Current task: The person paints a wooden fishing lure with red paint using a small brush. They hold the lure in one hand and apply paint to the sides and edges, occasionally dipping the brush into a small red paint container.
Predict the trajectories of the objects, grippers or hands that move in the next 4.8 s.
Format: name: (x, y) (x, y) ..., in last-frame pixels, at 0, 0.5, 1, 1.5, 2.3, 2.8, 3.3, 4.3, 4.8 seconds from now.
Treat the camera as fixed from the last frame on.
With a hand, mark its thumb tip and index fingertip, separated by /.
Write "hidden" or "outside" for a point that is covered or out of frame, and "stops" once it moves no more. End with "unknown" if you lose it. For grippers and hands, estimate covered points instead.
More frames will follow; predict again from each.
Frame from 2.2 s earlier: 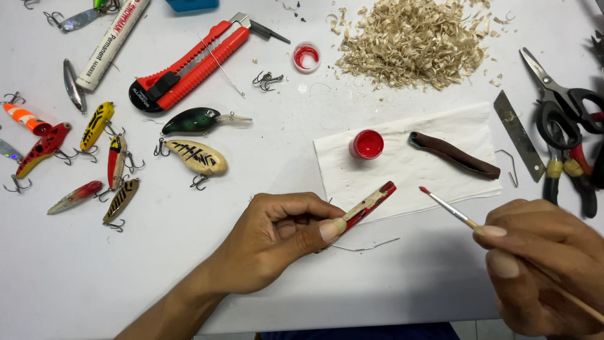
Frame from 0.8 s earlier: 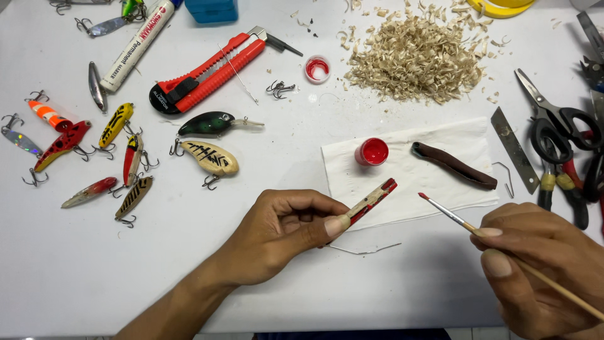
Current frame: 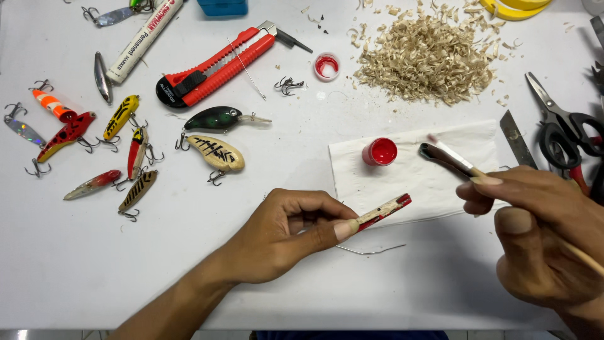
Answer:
wooden fishing lure with red paint: (375, 216) (370, 237) (376, 254) (376, 257) (381, 247) (427, 219) (425, 211) (323, 132) (340, 167)
small wooden-handled paintbrush: (524, 210) (480, 219) (446, 238) (430, 248) (436, 246) (507, 240) (485, 233) (582, 227) (538, 177)
left hand: (349, 228)/(361, 225) (346, 235)/(353, 251) (357, 248)/(355, 270) (360, 252)/(359, 268) (352, 221)/(369, 237) (359, 195)/(372, 204) (412, 194)/(393, 177) (312, 104)/(290, 85) (339, 144)/(317, 110)
right hand: (512, 214)/(480, 181) (413, 239)/(458, 180) (391, 260)/(419, 212) (388, 262)/(400, 221) (390, 250)/(412, 225) (430, 219)/(503, 233) (422, 216)/(477, 221) (530, 180)/(517, 147) (492, 165)/(480, 157)

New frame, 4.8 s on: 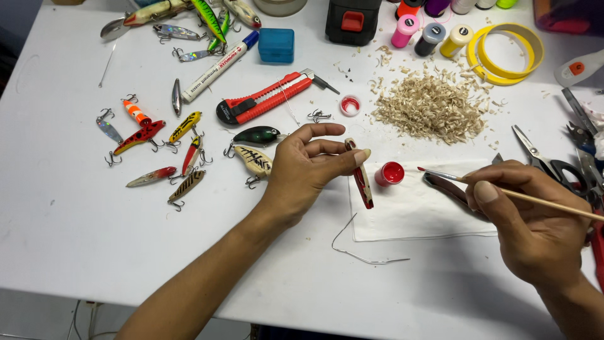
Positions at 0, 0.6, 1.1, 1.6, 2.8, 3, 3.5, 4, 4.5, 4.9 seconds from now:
wooden fishing lure with red paint: (361, 176) (359, 183) (360, 185) (361, 186) (366, 189) (368, 193) (378, 219) (381, 221) (387, 230) (391, 238)
small wooden-handled paintbrush: (517, 195) (494, 190) (485, 174) (486, 165) (499, 180) (504, 204) (485, 255) (483, 260) (501, 261) (496, 268)
left hand: (362, 155)/(345, 132) (364, 160)/(343, 138) (364, 165)/(346, 141) (366, 168)/(348, 143) (369, 171)/(357, 143) (374, 175)/(362, 146) (388, 200)/(376, 174) (389, 205)/(379, 179) (381, 220)/(396, 178) (384, 229)/(403, 185)
right hand: (482, 184)/(473, 179) (456, 184)/(452, 178) (449, 168)/(434, 172) (426, 166)/(418, 165) (468, 174)/(458, 174) (491, 208)/(476, 195) (464, 247)/(450, 237) (473, 257)/(455, 242) (513, 271)/(485, 252) (496, 276)/(471, 256)

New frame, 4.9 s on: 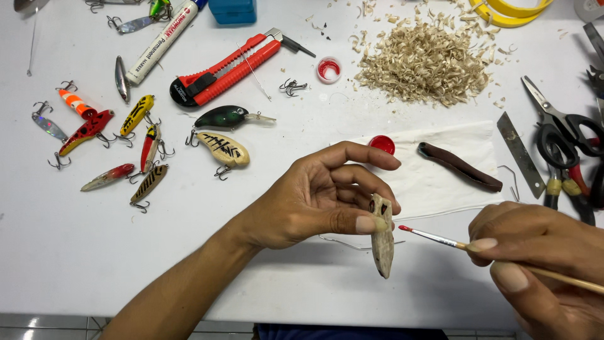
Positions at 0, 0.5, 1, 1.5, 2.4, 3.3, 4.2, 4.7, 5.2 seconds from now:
small wooden-handled paintbrush: (510, 261) (508, 269) (507, 278) (503, 285) (500, 285) (498, 284) (503, 275) stops
left hand: (373, 229)/(395, 168) (373, 233)/(400, 171) (376, 238)/(402, 173) stops
right hand: (509, 271)/(479, 246) (501, 274)/(473, 251) (493, 283)/(472, 259) (485, 290)/(464, 266) (474, 290)/(457, 264) (474, 284)/(459, 262) (487, 273)/(467, 254) (487, 271)/(469, 256) (485, 277)/(465, 258)

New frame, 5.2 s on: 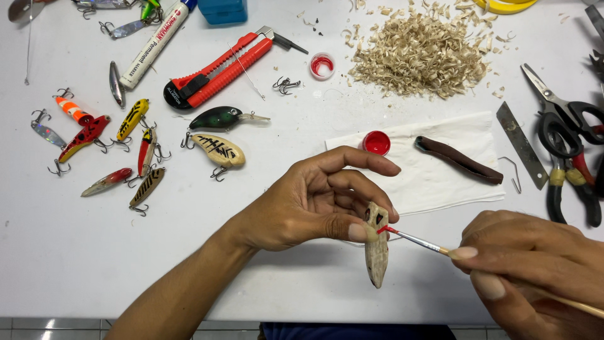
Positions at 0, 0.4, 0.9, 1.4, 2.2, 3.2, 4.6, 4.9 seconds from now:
small wooden-handled paintbrush: (498, 273) (498, 275) (500, 273) (501, 274) (499, 272) (497, 279) (495, 287) (495, 288)
right hand: (482, 272)/(462, 254) (477, 275)/(459, 257) (485, 271)/(463, 253) (489, 272)/(465, 255) (485, 271)/(462, 254) (487, 281)/(462, 261) (484, 293)/(454, 271) (480, 293)/(454, 272)

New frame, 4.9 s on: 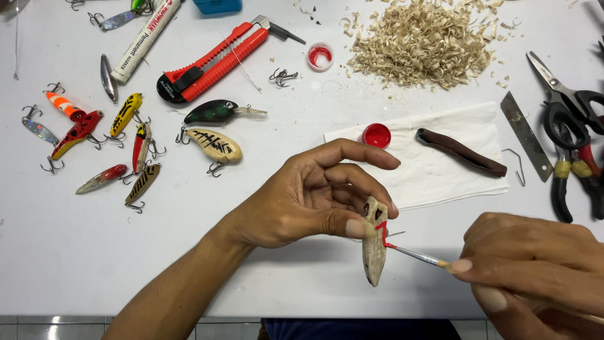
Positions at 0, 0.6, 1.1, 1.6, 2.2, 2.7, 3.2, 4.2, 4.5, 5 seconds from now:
wooden fishing lure with red paint: (375, 242) (356, 211) (343, 194) (343, 193) (355, 208) (357, 214) stops
small wooden-handled paintbrush: (498, 284) (506, 195) (486, 154) (484, 147) (488, 241) (477, 248) (476, 249) (476, 243) (475, 242) (477, 237)
left hand: (366, 233)/(394, 166) (348, 200)/(369, 136) (336, 180)/(352, 119) (335, 180)/(352, 118) (343, 196)/(367, 135) (348, 202)/(372, 141) stops
right hand: (483, 290)/(456, 268) (472, 178)/(463, 178) (424, 139)/(415, 142) (416, 138)/(408, 141) (482, 247)/(456, 222) (457, 249)/(437, 222) (454, 248)/(431, 223) (462, 243)/(443, 219) (456, 242)/(437, 218) (462, 237)/(443, 213)

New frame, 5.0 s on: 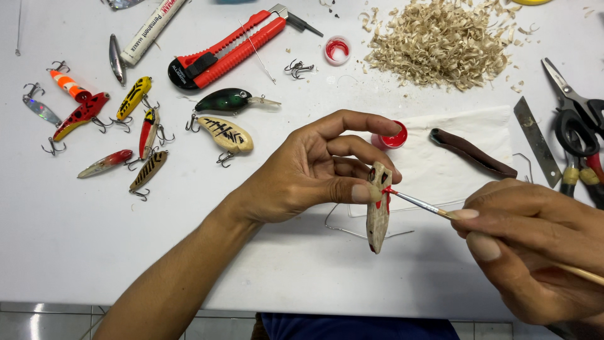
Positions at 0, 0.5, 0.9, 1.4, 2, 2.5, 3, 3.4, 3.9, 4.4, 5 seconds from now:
small wooden-handled paintbrush: (499, 237) (500, 247) (498, 251) (501, 243) (499, 237) (499, 237) (497, 238) (497, 238) (497, 245) (495, 245) (490, 256)
right hand: (484, 236)/(465, 212) (487, 247)/(465, 226) (481, 251)/(459, 234) (495, 248)/(468, 221) (485, 235)/(466, 211) (490, 236)/(466, 212) (482, 238)/(463, 214) (486, 240)/(466, 215) (488, 248)/(464, 226) (483, 246)/(460, 224) (468, 255)/(441, 240)

